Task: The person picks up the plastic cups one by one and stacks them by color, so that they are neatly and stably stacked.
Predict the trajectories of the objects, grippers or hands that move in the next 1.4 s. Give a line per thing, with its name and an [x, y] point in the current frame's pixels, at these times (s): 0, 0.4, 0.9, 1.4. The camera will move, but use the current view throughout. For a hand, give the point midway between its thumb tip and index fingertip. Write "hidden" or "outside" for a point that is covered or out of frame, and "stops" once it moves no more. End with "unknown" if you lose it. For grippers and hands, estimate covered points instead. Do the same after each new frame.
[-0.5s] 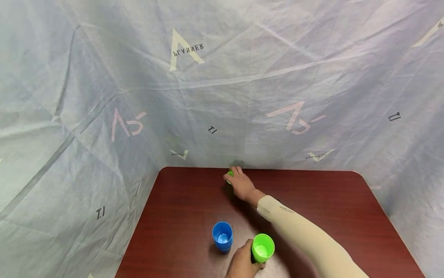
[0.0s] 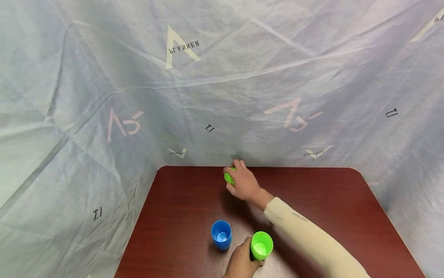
green plastic cup: [230, 178] [237, 190] [255, 207] [263, 227]
right hand: [227, 178] [232, 180] [249, 197] [258, 217]

